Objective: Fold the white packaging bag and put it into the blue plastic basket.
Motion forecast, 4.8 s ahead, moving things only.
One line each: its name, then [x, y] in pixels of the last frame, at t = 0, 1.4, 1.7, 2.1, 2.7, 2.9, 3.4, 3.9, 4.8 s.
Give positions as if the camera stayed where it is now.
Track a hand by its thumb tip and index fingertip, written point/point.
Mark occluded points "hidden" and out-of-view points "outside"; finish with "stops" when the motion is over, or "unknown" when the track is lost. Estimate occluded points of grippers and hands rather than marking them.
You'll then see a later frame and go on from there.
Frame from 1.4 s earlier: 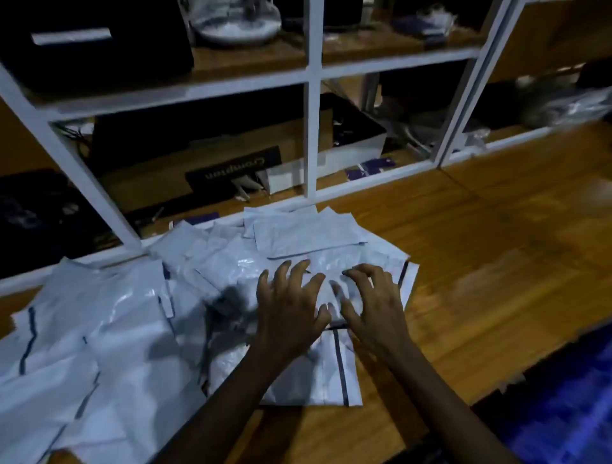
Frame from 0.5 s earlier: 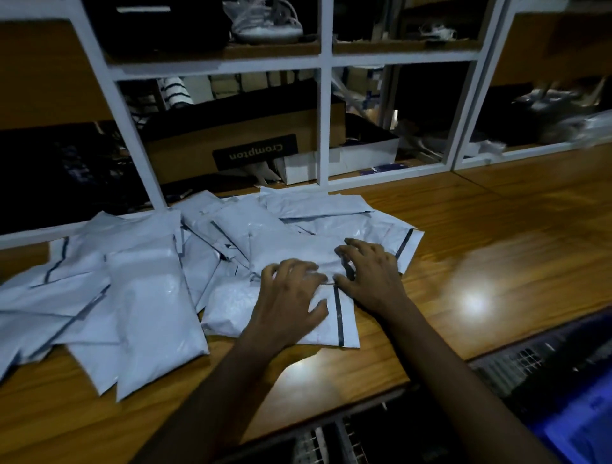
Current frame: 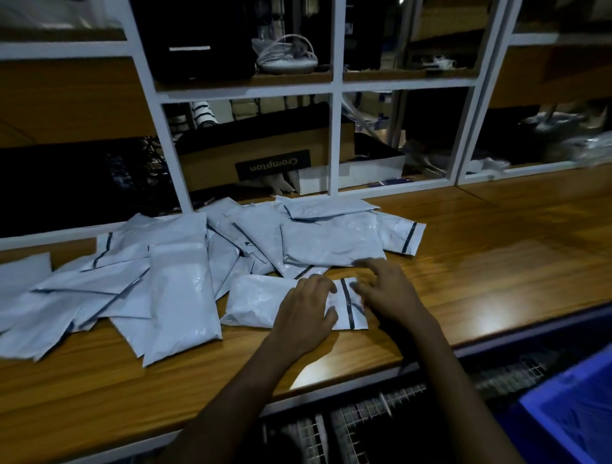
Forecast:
white packaging bag with black stripe: [295, 302] [341, 306] [340, 312] [344, 311] [337, 309] stops
left hand: [333, 307]/[332, 293] [342, 299]/[341, 288] [339, 310]/[334, 304] [346, 304]/[343, 278] [319, 309]/[314, 285] [321, 303]/[316, 280] [314, 304]/[308, 281] [353, 307]/[352, 279] [322, 303]/[323, 280]
right hand: [351, 281]/[351, 264] [343, 300]/[350, 292] [347, 302]/[349, 288] [356, 310]/[362, 305] [324, 308]/[327, 299] [324, 307]/[328, 301] [351, 298]/[352, 280] [358, 298]/[359, 275] [331, 305]/[331, 281]

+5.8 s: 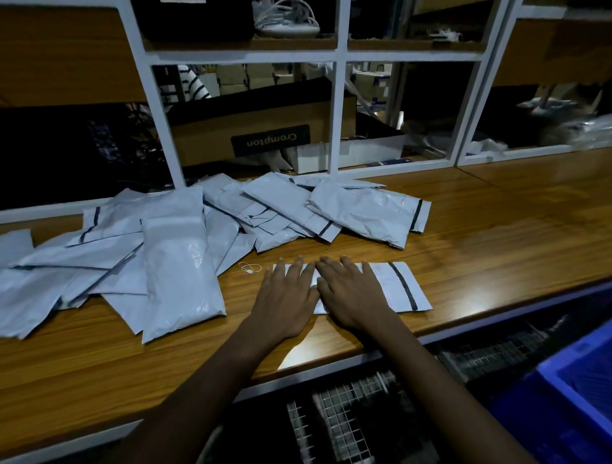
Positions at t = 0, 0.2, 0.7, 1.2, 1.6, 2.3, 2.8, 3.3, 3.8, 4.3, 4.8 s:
white packaging bag with black stripe: [346, 288] [344, 288] [349, 289] [345, 288] [359, 281] outside outside outside outside outside outside
left hand: [314, 285]/[311, 260] [316, 286]/[311, 262] [343, 288]/[339, 259] [325, 287]/[321, 263] [326, 276]/[324, 253] [542, 272]/[544, 252] [556, 277]/[555, 265] [557, 275]/[556, 261] [557, 275]/[556, 261] [553, 269]/[549, 264] [449, 259]/[453, 251]
right hand: [321, 284]/[318, 266] [360, 277]/[360, 260] [349, 282]/[349, 268] [340, 315]/[336, 263] [341, 299]/[338, 248] outside outside outside outside outside [535, 250]/[542, 230]

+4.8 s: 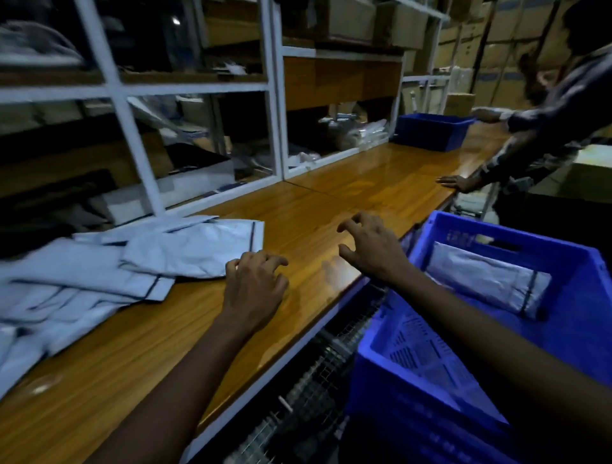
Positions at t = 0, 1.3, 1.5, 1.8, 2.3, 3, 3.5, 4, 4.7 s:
white packaging bag, crinkled: [184, 251] [207, 251] [213, 284] [208, 308] [200, 328] [206, 325] [204, 325] [201, 329] [203, 331]
left hand: [281, 275]/[283, 266] [134, 302]/[122, 278] [125, 302]/[119, 284] [181, 318]/[179, 299] [178, 315]/[174, 310] [191, 320]/[181, 296] [168, 318]/[169, 304] [142, 347]/[141, 319] [175, 345]/[171, 330]
right hand: [339, 244]/[340, 226] [196, 289]/[197, 263] [191, 301]/[201, 284] [181, 317]/[194, 307] [182, 311]/[186, 291] [186, 313]/[185, 285] [190, 311]/[187, 303] [151, 341]/[148, 320] [177, 326]/[178, 303]

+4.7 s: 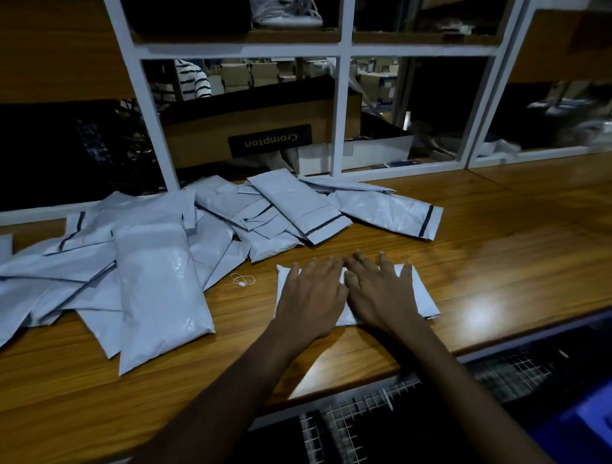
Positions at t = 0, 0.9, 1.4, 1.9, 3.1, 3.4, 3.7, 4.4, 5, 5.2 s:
white packaging bag, crinkled: [354, 294] [355, 295] [357, 291] [357, 291] [362, 289] [366, 288] [359, 292] [361, 290] [390, 290] [456, 261]
left hand: [338, 296]/[334, 282] [322, 283]/[321, 260] [321, 284]/[324, 259] [346, 280]/[342, 265] [367, 302]/[359, 259] [367, 311]/[355, 260] [339, 283]/[334, 256] [336, 284]/[331, 257] [347, 264]/[344, 241] [387, 259]/[381, 232]
right hand: [349, 280]/[344, 260] [357, 275]/[357, 278] [334, 286]/[331, 266] [348, 288]/[354, 281] [368, 299]/[370, 257] [373, 313]/[372, 258] [354, 278]/[352, 250] [362, 283]/[373, 253] [360, 305]/[356, 244] [402, 275]/[407, 213]

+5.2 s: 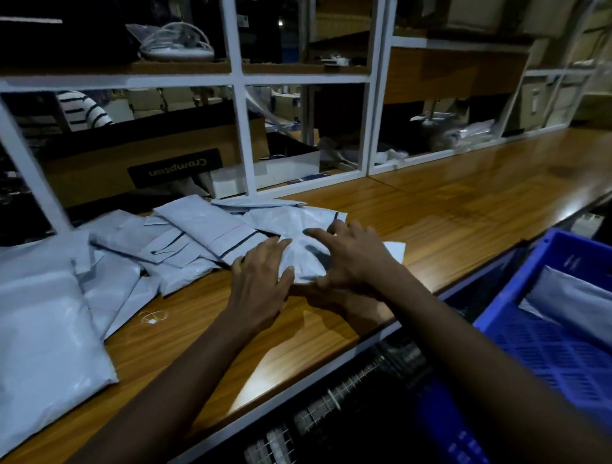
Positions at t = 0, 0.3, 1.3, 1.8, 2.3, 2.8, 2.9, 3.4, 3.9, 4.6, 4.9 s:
white packaging bag, crinkled: [337, 260] [462, 236] outside outside outside outside hidden hidden hidden hidden hidden
white packaging bag with black stripe: [295, 221] [295, 221] [295, 221] [295, 221] [295, 221] [295, 221] [295, 221] [294, 224] [298, 264] [291, 294] [290, 295]
left hand: [291, 268]/[287, 244] [386, 263]/[386, 240] [450, 267]/[447, 254] [449, 267]/[445, 255] [390, 263]/[392, 255] [244, 275]/[243, 266] [240, 277]/[240, 260] [246, 271]/[239, 246] [253, 265]/[250, 242] [276, 280]/[269, 272] [278, 283]/[273, 259]
right hand: [309, 280]/[306, 224] [423, 259]/[430, 205] [585, 358]/[593, 304] [568, 328]/[594, 290] [460, 246]/[462, 228] [284, 262]/[288, 252] [274, 267]/[279, 256] [284, 242]/[286, 214] [286, 279]/[295, 257] [282, 281]/[288, 271] [284, 285]/[280, 262]

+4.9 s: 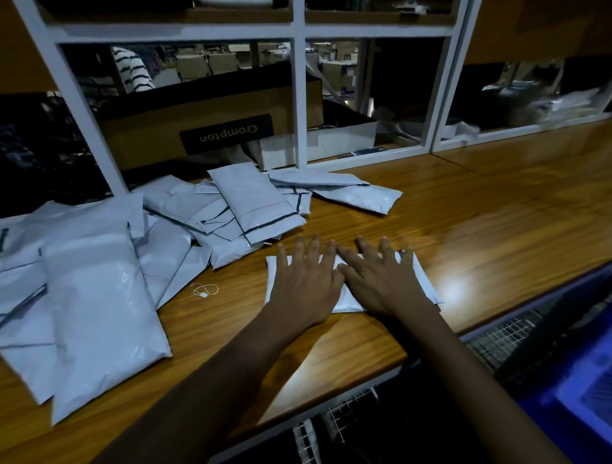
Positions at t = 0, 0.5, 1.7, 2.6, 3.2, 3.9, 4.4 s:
left hand: [340, 269]/[331, 240] [340, 273]/[332, 244] [332, 266]/[325, 247] [334, 272]/[328, 247] [310, 282]/[306, 250] [313, 273]/[309, 246] [336, 278]/[324, 247]
right hand: [345, 271]/[337, 244] [347, 275]/[339, 247] [353, 273]/[346, 245] [339, 270]/[333, 244] [324, 293]/[327, 254] [327, 279]/[326, 249] [345, 266]/[360, 241]

